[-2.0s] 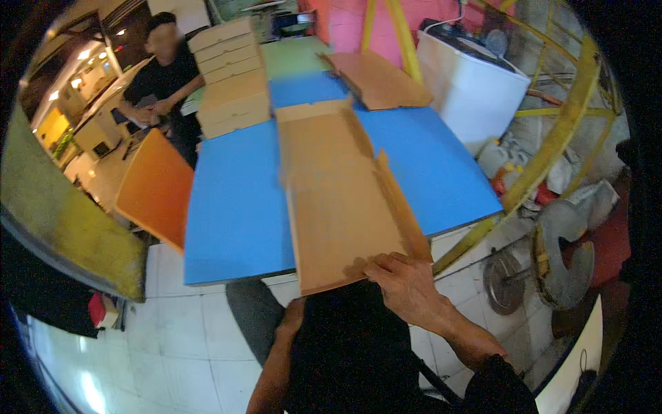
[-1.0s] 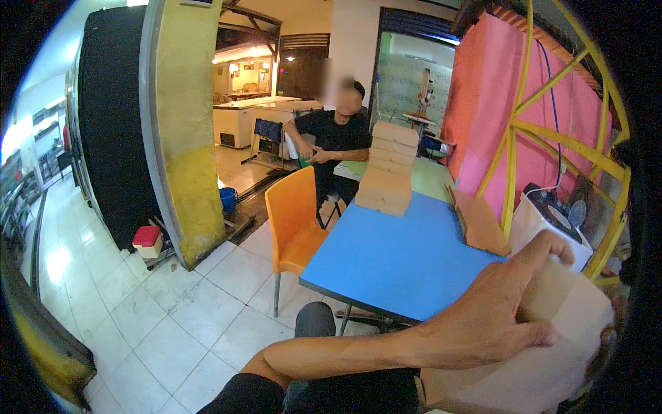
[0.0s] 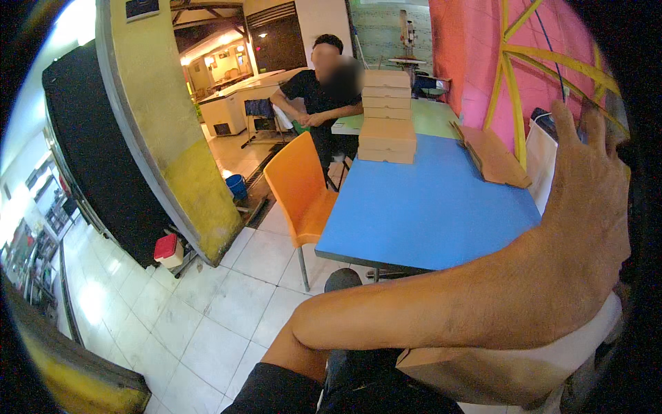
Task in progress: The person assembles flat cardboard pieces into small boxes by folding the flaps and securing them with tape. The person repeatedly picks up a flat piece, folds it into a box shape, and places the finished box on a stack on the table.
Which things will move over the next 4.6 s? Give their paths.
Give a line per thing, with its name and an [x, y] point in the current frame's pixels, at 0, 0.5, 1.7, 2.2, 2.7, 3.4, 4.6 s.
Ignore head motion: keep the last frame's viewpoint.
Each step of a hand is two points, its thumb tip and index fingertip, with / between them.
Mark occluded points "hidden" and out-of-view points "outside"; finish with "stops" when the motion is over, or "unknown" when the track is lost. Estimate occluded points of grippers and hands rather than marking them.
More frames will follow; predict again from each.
brown cardboard box blank: [507, 373] [549, 304] [541, 308] [552, 271] [544, 287] [482, 303] [411, 232]
left hand: [611, 224]/[608, 182] [565, 210]/[559, 173] [595, 169]/[583, 113] [555, 158]/[579, 165] [580, 183]/[583, 192] [575, 211]/[560, 202] [303, 210]/[301, 213]
right hand: [605, 280]/[611, 251] [630, 250]/[612, 222] unknown

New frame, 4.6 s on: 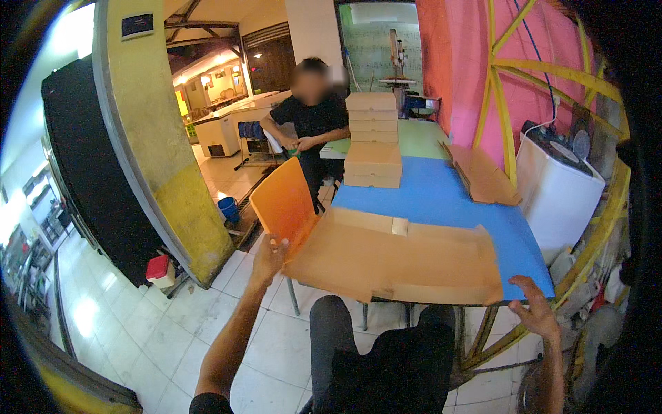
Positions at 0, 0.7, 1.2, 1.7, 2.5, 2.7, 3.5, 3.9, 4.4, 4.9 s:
brown cardboard box blank: [395, 259] [396, 249] [400, 250] [407, 270] [407, 267] [406, 267] [407, 265] [408, 266] [414, 260] [459, 267]
left hand: [286, 238]/[285, 241] [441, 282]/[440, 272] [462, 290]/[460, 286] [499, 295]/[488, 297] [493, 298]/[494, 290] [493, 299]/[490, 295] [498, 296]/[496, 293] [495, 299]/[496, 297] [488, 294]/[483, 290] [447, 358]/[448, 344]
right hand: [507, 308]/[513, 281] [485, 285]/[485, 275] [488, 287]/[491, 269] [491, 299]/[501, 294] [498, 303]/[506, 300] [496, 303]/[504, 300] [498, 299]/[503, 297] [503, 298]/[510, 295] [522, 287]/[529, 280] [519, 314]/[520, 306]

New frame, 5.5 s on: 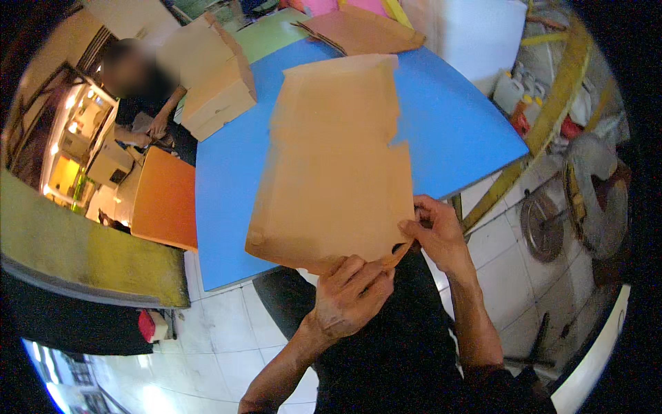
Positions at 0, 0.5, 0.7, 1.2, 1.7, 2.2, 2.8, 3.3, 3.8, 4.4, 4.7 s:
brown cardboard box blank: [333, 155] [332, 149] [329, 145] [326, 142] [327, 137] [313, 144] [282, 190] [283, 213] [304, 201] [314, 189] [310, 188]
left hand: [388, 279]/[385, 278] [369, 242]/[357, 249] [381, 240]/[369, 242] [378, 237]/[369, 234] [376, 242]/[375, 231] [335, 269]/[331, 254] [376, 228]/[375, 214] [386, 239]/[390, 228] [453, 197]/[435, 203] [435, 188]/[420, 193] [433, 186]/[421, 191]
right hand: [403, 223]/[402, 209] [377, 245]/[385, 222] [382, 244]/[391, 217] [383, 241]/[396, 212] [381, 241]/[391, 207] [371, 255]/[370, 215] [454, 218]/[432, 196] [452, 207]/[446, 199] [424, 208]/[446, 187] [438, 208]/[449, 197] [436, 204]/[448, 192]

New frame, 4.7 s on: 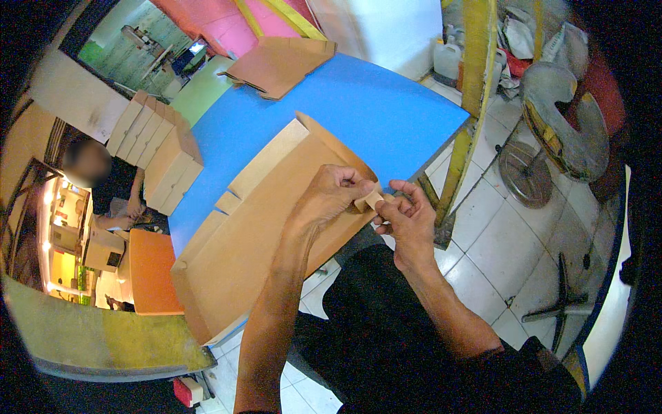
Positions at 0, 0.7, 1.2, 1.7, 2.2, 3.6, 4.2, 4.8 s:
brown cardboard box blank: [261, 228] [254, 242] [299, 212] [264, 210] [254, 212] [258, 201] [260, 196] [268, 206]
left hand: [372, 186]/[364, 194] [372, 191]/[365, 184] [380, 291]/[381, 281] [351, 295]/[337, 272] [310, 267]/[306, 276] [307, 267]/[307, 263] [311, 264]/[314, 258] [243, 238]/[215, 226]
right hand: [379, 202]/[391, 185] [423, 162]/[421, 150] [439, 165]/[435, 140] [381, 236]/[371, 205] [343, 257]/[342, 223] [316, 267]/[316, 231] [317, 258]/[320, 219] [348, 246]/[347, 209]

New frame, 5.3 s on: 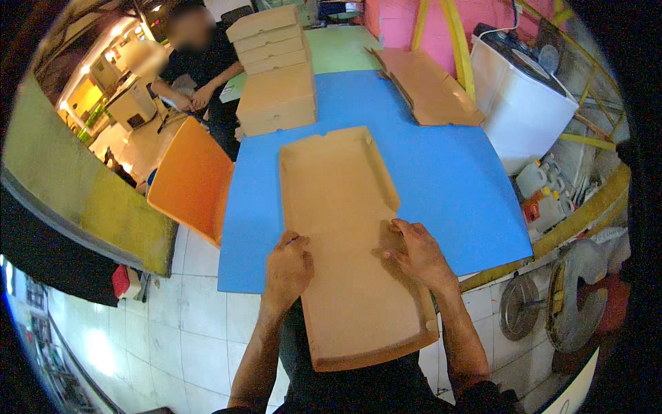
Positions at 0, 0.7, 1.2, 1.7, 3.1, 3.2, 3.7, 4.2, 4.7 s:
brown cardboard box blank: [350, 238] [352, 243] [349, 257] [353, 264] [295, 171] [296, 170] [296, 168] [297, 164] [300, 164]
left hand: [308, 249]/[306, 237] [290, 238]/[291, 232] [301, 251]/[300, 252] [299, 284]/[298, 283] [349, 172]/[347, 172] [347, 172]/[345, 172] [347, 174]/[348, 170] [342, 172]/[342, 171] [348, 170]/[346, 170]
right hand: [389, 250]/[397, 223] [409, 213]/[411, 200] [392, 222]/[397, 220] [409, 266]/[413, 259] [359, 175]/[356, 167] [358, 172]/[356, 166] [360, 174]/[356, 163] [361, 175]/[357, 162] [359, 170]/[357, 160]

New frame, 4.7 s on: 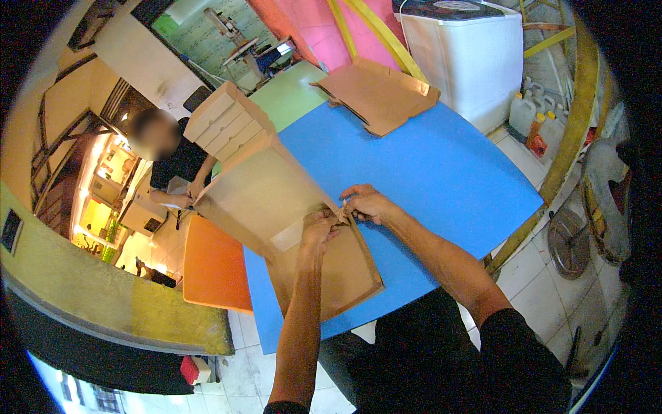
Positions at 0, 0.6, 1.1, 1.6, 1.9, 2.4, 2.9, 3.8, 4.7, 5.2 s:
brown cardboard box blank: [293, 226] [303, 227] [335, 210] [348, 203] [348, 199] [346, 188] [346, 189] [349, 191] [349, 196] [339, 211]
left hand: [337, 212]/[336, 212] [347, 217]/[348, 213] [305, 238]/[297, 230] [312, 229]/[305, 226] [322, 236]/[313, 228] [324, 239]/[312, 227] [320, 233]/[310, 225] [318, 238]/[314, 231] [313, 233]/[305, 222] [302, 236]/[285, 222]
right hand: [344, 208]/[340, 199] [344, 207]/[343, 196] [379, 193]/[381, 189] [389, 189]/[388, 184] [329, 229]/[331, 227] [326, 230]/[321, 225] [323, 233]/[320, 230] [326, 229]/[319, 228] [320, 235]/[320, 234] [378, 183]/[390, 179]

